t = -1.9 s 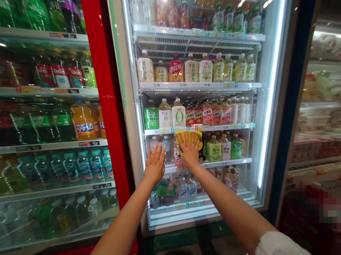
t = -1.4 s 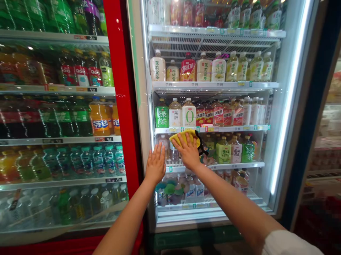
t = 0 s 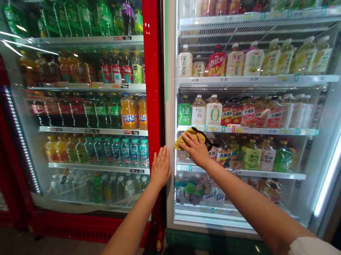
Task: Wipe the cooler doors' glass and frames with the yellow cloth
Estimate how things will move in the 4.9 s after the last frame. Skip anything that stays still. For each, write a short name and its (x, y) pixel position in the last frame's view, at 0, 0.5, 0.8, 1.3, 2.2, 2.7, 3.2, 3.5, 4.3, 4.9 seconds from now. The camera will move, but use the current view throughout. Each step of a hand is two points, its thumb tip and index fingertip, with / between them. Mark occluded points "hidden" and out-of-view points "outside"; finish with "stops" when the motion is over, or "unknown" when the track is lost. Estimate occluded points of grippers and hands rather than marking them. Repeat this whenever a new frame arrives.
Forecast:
yellow cloth with black trim: (190, 139) (179, 141) (176, 135) (173, 137) (173, 136) (177, 136) (182, 131) (196, 140) (203, 127) (214, 124)
left hand: (168, 166)/(169, 148) (166, 167)/(167, 150) (167, 161)/(166, 144) (183, 148)/(175, 133) (186, 143)/(178, 127) (192, 142)/(184, 126) (194, 140)/(189, 123) (204, 151)/(206, 134) (213, 136)/(213, 119) (223, 134)/(225, 115)
right hand: (187, 151)/(179, 146) (173, 153)/(166, 150) (174, 148)/(166, 141) (181, 139)/(175, 128) (220, 145)/(213, 139) (226, 150)/(217, 139) (228, 152)/(220, 142) (230, 153)/(222, 143) (246, 148)/(237, 136) (255, 148)/(244, 137)

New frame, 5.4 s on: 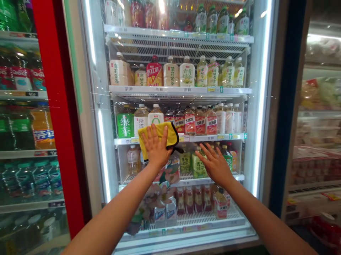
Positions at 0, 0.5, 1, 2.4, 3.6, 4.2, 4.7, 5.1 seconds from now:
yellow cloth with black trim: (158, 139) (170, 141) (180, 146) (227, 140) (253, 127) (249, 124) (242, 125) (223, 117)
left hand: (173, 148)/(167, 129) (183, 151)/(183, 133) (191, 157)/(194, 139) (231, 155)/(243, 137) (257, 143)/(271, 133) (257, 134)/(271, 119) (248, 135)/(262, 121) (231, 129)/(241, 111)
right hand: (206, 163)/(195, 153) (219, 165)/(207, 154) (227, 167)/(214, 155) (250, 161)/(246, 146) (284, 149)/(281, 133) (284, 138)/(280, 121) (277, 136)/(273, 120) (260, 136)/(253, 119)

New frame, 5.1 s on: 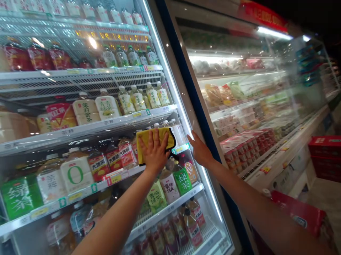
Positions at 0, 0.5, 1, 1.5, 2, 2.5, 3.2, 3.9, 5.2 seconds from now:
yellow cloth with black trim: (156, 144) (134, 156) (108, 167) (84, 183) (73, 195) (68, 199) (24, 208) outside outside
left hand: (169, 151)/(169, 133) (152, 163)/(150, 144) (129, 172)/(126, 152) (108, 187)/(105, 166) (97, 197)/(92, 174) (90, 204)/(88, 180) (53, 216)/(45, 190) outside outside
right hand: (196, 149)/(186, 135) (186, 150)/(181, 138) (169, 159)/(162, 145) (141, 166)/(139, 151) (143, 167)/(142, 152) (138, 171)/(133, 154) (88, 195)/(73, 180) (42, 209)/(18, 201) (43, 223)/(17, 220)

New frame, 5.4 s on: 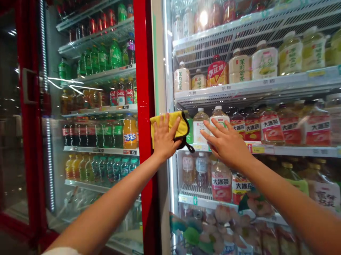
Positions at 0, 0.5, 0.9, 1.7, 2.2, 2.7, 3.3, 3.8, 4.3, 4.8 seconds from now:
yellow cloth with black trim: (169, 128) (161, 114) (165, 123) (195, 128) (216, 128) (240, 129) (266, 96) (282, 105) (319, 104) outside
left hand: (180, 134)/(177, 115) (174, 127)/(170, 106) (179, 136)/(180, 122) (195, 137)/(217, 129) (220, 139)/(245, 126) (242, 143)/(273, 123) (274, 116)/(302, 83) (287, 121)/(329, 100) (332, 125)/outside outside
right hand: (210, 142)/(200, 132) (212, 145)/(199, 135) (215, 148)/(200, 137) (264, 148)/(242, 139) (322, 150)/(289, 141) outside/(325, 135) outside outside outside outside

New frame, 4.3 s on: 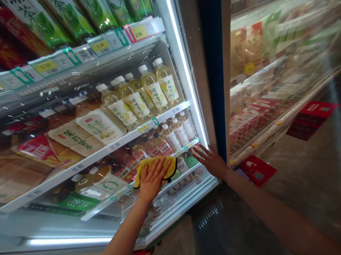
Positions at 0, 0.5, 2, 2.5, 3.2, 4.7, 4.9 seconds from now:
yellow cloth with black trim: (156, 170) (167, 166) (194, 131) (191, 133) (180, 137) (134, 178) (143, 180)
left hand: (165, 174)/(171, 161) (175, 170)/(182, 158) (200, 138)/(212, 129) (198, 137)/(209, 127) (185, 145)/(195, 132) (148, 183)/(149, 168) (153, 185)/(157, 170)
right hand: (206, 160)/(191, 154) (213, 156)/(197, 149) (228, 140)/(219, 128) (226, 132)/(216, 120) (213, 135)/(202, 122) (182, 159)/(168, 148) (176, 165)/(159, 155)

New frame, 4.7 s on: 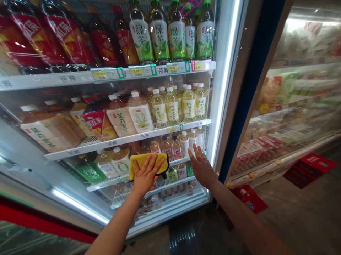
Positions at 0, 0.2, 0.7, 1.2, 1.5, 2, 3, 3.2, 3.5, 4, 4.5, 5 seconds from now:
yellow cloth with black trim: (149, 165) (155, 170) (148, 167) (137, 172) (128, 185) (116, 193) (69, 208) (66, 215) (67, 198) (69, 202) (66, 197) (86, 189)
left hand: (157, 174)/(165, 161) (160, 178)/(169, 166) (153, 176)/(160, 163) (139, 183)/(146, 171) (133, 192)/(140, 179) (120, 200)/(128, 187) (90, 201)/(68, 198) (75, 206)/(54, 209) (89, 196)/(66, 189) (89, 195)/(65, 188) (89, 192)/(62, 181) (107, 188)/(96, 173)
right hand: (194, 163)/(186, 150) (189, 165)/(179, 153) (180, 170)/(167, 158) (169, 174)/(156, 163) (164, 181)/(150, 170) (150, 190)/(133, 182) (111, 197)/(84, 194) unknown

